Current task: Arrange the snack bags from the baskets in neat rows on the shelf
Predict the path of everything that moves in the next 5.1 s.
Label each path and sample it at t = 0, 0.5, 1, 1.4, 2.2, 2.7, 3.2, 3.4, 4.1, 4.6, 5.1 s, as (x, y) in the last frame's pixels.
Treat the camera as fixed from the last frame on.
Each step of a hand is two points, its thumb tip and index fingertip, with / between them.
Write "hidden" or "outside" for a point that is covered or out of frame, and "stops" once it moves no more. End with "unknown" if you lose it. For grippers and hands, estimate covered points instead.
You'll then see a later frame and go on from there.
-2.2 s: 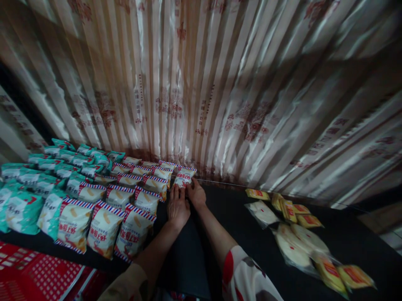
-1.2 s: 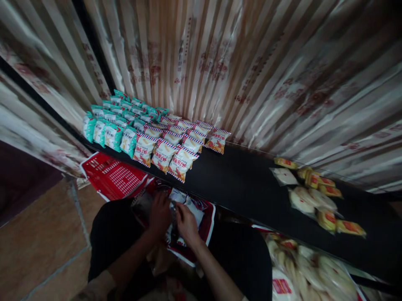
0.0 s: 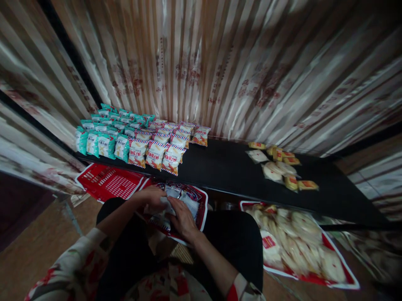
white snack bag with striped edges: (165, 206) (184, 197) (185, 192) (198, 184) (209, 146) (205, 136) (203, 136) stops
left hand: (165, 208)/(166, 205) (179, 190)/(182, 191) (190, 182)/(184, 187) (205, 171)/(199, 174) (207, 157)/(206, 150) (202, 152)/(203, 144) (199, 152)/(200, 144) (199, 153)/(200, 144) (202, 162)/(203, 155) (178, 206)/(184, 199) (172, 213)/(169, 197)
right hand: (169, 216)/(166, 199) (193, 203)/(189, 197) (196, 204)/(192, 196) (203, 192)/(200, 186) (208, 152)/(209, 153) (205, 142)/(206, 144) (205, 140)/(208, 138) (204, 140)/(205, 140) (205, 153)/(207, 151) (190, 198)/(184, 195) (179, 217)/(177, 207)

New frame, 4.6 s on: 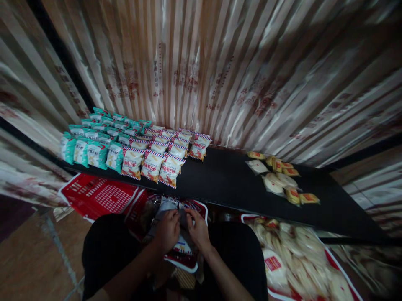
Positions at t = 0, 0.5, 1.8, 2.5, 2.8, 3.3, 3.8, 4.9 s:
white snack bag with striped edges: (168, 209) (167, 212) (176, 225) (193, 222) (201, 208) (213, 180) (201, 158) (198, 153)
left hand: (176, 225)/(182, 217) (169, 232)/(166, 213) (169, 219)/(171, 218) (186, 210)/(184, 211) (195, 193)/(191, 195) (202, 186)/(202, 176) (197, 180)/(199, 167) (194, 175)/(195, 163)
right hand: (189, 215)/(183, 212) (177, 237)/(175, 224) (180, 231)/(178, 223) (201, 221)/(193, 216) (208, 217)/(203, 212) (212, 186)/(210, 182) (200, 163)/(200, 162) (198, 160)/(201, 155)

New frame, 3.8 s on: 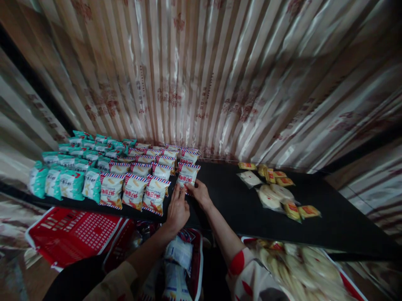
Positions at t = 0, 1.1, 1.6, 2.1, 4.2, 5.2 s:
white snack bag with striped edges: (187, 176) (183, 170) (183, 169) (181, 170) stops
white snack bag with striped edges: hidden hidden hidden hidden (144, 242) (181, 236)
left hand: (183, 203)/(185, 187) (180, 196)/(181, 183) (180, 197)/(181, 183) (180, 200)/(181, 186) (131, 258)/(134, 246) (168, 249)/(168, 234)
right hand: (186, 183)/(187, 181) (184, 178)/(187, 172) unknown

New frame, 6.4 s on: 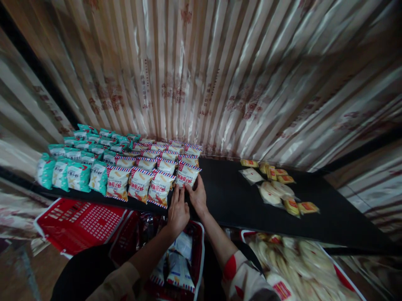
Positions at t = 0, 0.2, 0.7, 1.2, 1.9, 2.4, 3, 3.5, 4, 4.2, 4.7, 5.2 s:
white snack bag with striped edges: hidden hidden (177, 272) (153, 271) (153, 277) (167, 259) (182, 252) (188, 233) (192, 205) (189, 194) (185, 188) (184, 187)
left hand: (184, 204)/(183, 188) (184, 205)/(183, 188) (182, 208)/(185, 197) unknown
right hand: (187, 184)/(195, 173) (187, 183)/(195, 173) (190, 192)/(197, 183) (163, 277)/(160, 260) (158, 294)/(156, 265) (172, 263)/(170, 245) (195, 247)/(189, 236) (186, 252)/(188, 232) unknown

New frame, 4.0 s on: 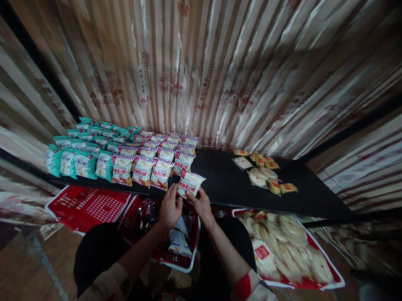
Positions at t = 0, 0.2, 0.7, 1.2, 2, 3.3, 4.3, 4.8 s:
white snack bag with striped edges: (190, 186) (187, 177) (184, 173) (183, 172) (181, 173) stops

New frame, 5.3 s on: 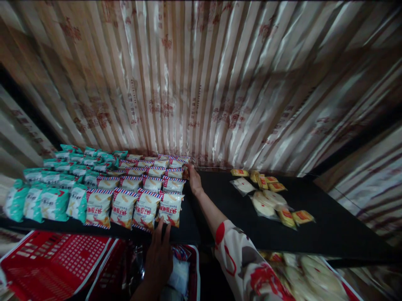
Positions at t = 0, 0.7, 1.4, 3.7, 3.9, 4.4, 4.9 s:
white snack bag with striped edges: hidden hidden (163, 280) outside outside (158, 269) (164, 224)
left hand: (164, 244)/(171, 225) (162, 245)/(169, 225) (146, 281)/(155, 262) outside outside outside/(139, 298) (143, 267)/(157, 249)

